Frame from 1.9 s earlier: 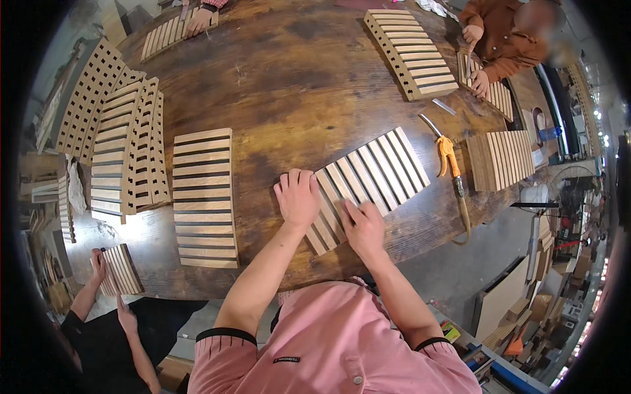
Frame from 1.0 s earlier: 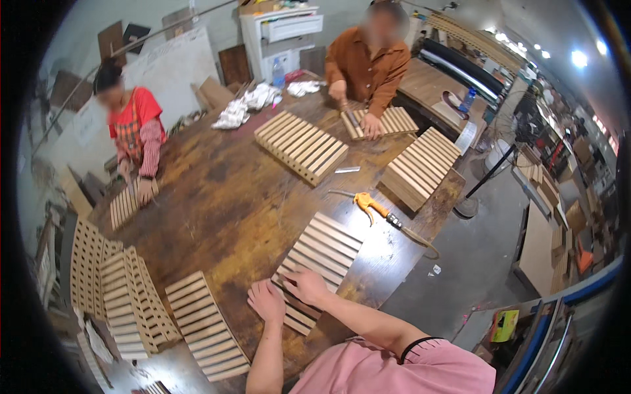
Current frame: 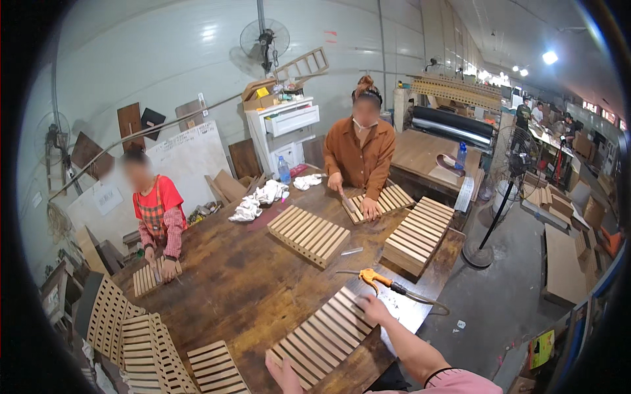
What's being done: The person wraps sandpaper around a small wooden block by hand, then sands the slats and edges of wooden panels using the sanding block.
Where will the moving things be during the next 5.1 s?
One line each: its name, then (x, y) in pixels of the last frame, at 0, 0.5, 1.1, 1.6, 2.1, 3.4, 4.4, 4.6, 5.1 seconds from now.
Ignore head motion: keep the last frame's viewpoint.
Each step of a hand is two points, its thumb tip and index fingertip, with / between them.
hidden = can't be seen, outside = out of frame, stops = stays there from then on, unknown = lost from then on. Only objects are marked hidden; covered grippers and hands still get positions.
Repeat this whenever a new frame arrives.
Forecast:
slatted wooden panel: (321, 339) (328, 324) (316, 319) (318, 317) (309, 323) (304, 329) (334, 349) (327, 374) outside
sandpaper-wrapped sanding block: (361, 303) (390, 307) (373, 299) (372, 300) (363, 303) (360, 309) (398, 321) (388, 333) outside
left hand: (283, 356)/(270, 349) (284, 346)/(265, 338) (270, 341)/(252, 331) (295, 320)/(288, 307) (289, 322)/(282, 311) (293, 314)/(290, 308) (291, 363)/(281, 360) outside unknown
right hand: (356, 298)/(358, 296) (391, 296)/(388, 289) (378, 285)/(371, 282) (374, 289)/(374, 283) (366, 290)/(357, 288) (361, 298)/(359, 292) (392, 307)/(381, 305) (382, 318)/(370, 313) outside

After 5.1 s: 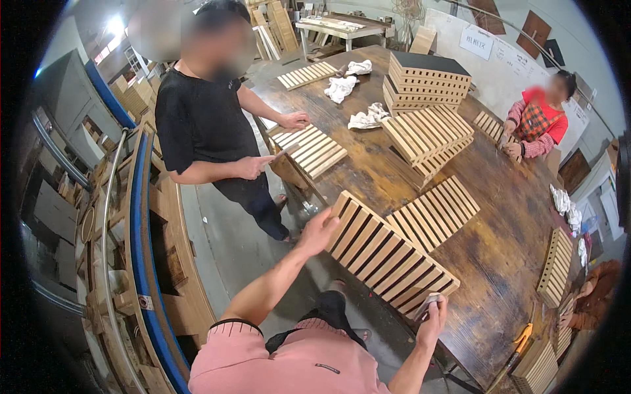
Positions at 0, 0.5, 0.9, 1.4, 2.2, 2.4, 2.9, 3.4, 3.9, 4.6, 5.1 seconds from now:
slatted wooden panel: (388, 258) (364, 169) (339, 146) (326, 131) (328, 132) (327, 132) (327, 134) (325, 133) (326, 133) (326, 133) (334, 140)
sandpaper-wrapped sanding block: (428, 305) (380, 225) (346, 186) (338, 178) stops
left hand: (336, 220)/(336, 209) (337, 130)/(340, 125) (316, 118)/(317, 110) (315, 123)/(321, 115) (314, 125)/(320, 115) (314, 126)/(321, 115) (314, 129)/(322, 116) (313, 131)/(321, 117) (314, 129)/(321, 117) (313, 122)/(319, 115) (304, 122)/(306, 116)
right hand: (437, 302)/(435, 294) (381, 224)/(385, 220) (343, 186)/(349, 182) (334, 180)/(341, 177) stops

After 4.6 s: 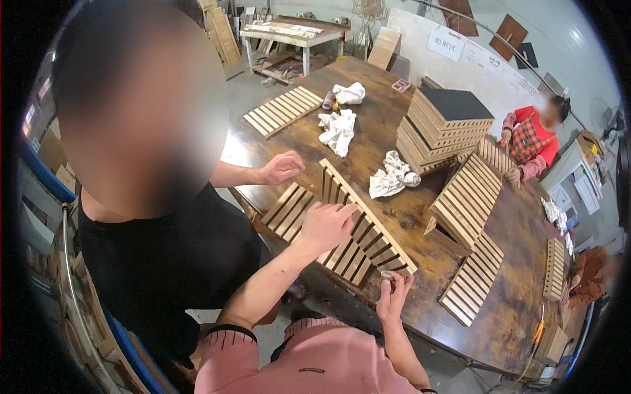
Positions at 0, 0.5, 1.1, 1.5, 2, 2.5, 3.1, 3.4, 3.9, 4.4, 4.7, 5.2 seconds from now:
slatted wooden panel: (363, 225) (366, 225) (367, 226) (367, 225) (364, 223) (363, 221) (403, 263) (440, 302) (489, 322) (507, 326) (503, 329) (497, 320)
sandpaper-wrapped sanding block: (387, 277) (388, 278) (388, 278) (387, 278) (385, 278) (384, 277) (432, 311) (476, 328) (510, 333) (505, 336) (499, 338) (496, 330)
left hand: (348, 218)/(356, 208) (321, 207)/(320, 196) (329, 235)/(329, 226) (356, 225)/(364, 209) (352, 220)/(362, 204) (316, 175)/(310, 167) (360, 211)/(354, 204) (403, 273)/(398, 262) (475, 304)/(470, 301) (500, 311)/(502, 302) (497, 315)/(499, 305) (498, 302)/(498, 295)
right hand: (384, 283)/(388, 275) (386, 281)/(390, 274) (385, 283)/(388, 276) (383, 283)/(387, 276) (383, 283)/(386, 275) (383, 283)/(386, 274) (436, 304)/(437, 297) (485, 321)/(483, 316) (515, 329)/(510, 327) (506, 337)/(508, 334) (497, 340)/(502, 333) (491, 334)/(497, 328)

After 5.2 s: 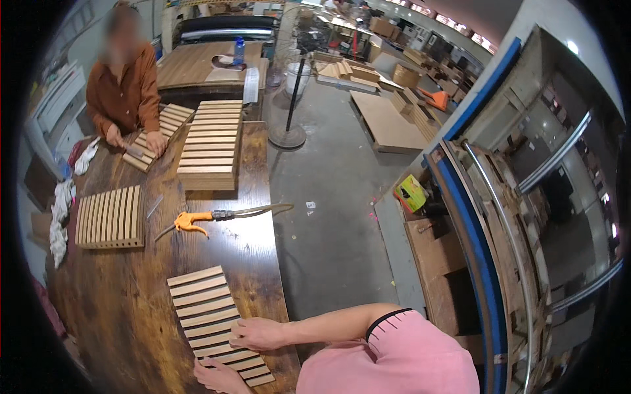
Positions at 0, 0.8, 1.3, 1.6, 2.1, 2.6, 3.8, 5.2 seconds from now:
slatted wooden panel: (217, 327) (228, 318) (224, 333) (225, 332) (225, 331) (224, 330) (230, 345) (226, 336)
sandpaper-wrapped sanding block: (237, 338) (192, 342) (253, 330) (200, 341) (196, 341) (193, 340) (242, 345) (201, 358)
left hand: (205, 359)/(197, 360) (210, 350)/(208, 349) (213, 357)/(202, 354) (213, 356)/(202, 352) (211, 355)/(200, 351) (210, 353)/(200, 350) (216, 369)/(206, 366) (212, 367)/(210, 366)
right hand: (248, 347)/(235, 342) (200, 346)/(190, 342) (256, 328)/(247, 324) (204, 339)/(197, 334) (197, 339)/(189, 334) (193, 339)/(185, 334) (244, 345)/(231, 342) (200, 358)/(192, 352)

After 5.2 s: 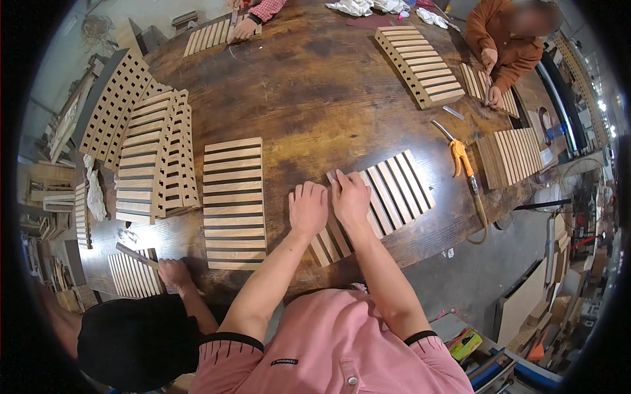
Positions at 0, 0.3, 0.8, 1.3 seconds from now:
sandpaper-wrapped sanding block: (334, 181) (362, 240) (350, 199) (338, 189)
right hand: (335, 181)/(338, 172) (360, 239)/(362, 229) (357, 204)/(355, 193) (340, 194)/(341, 183)

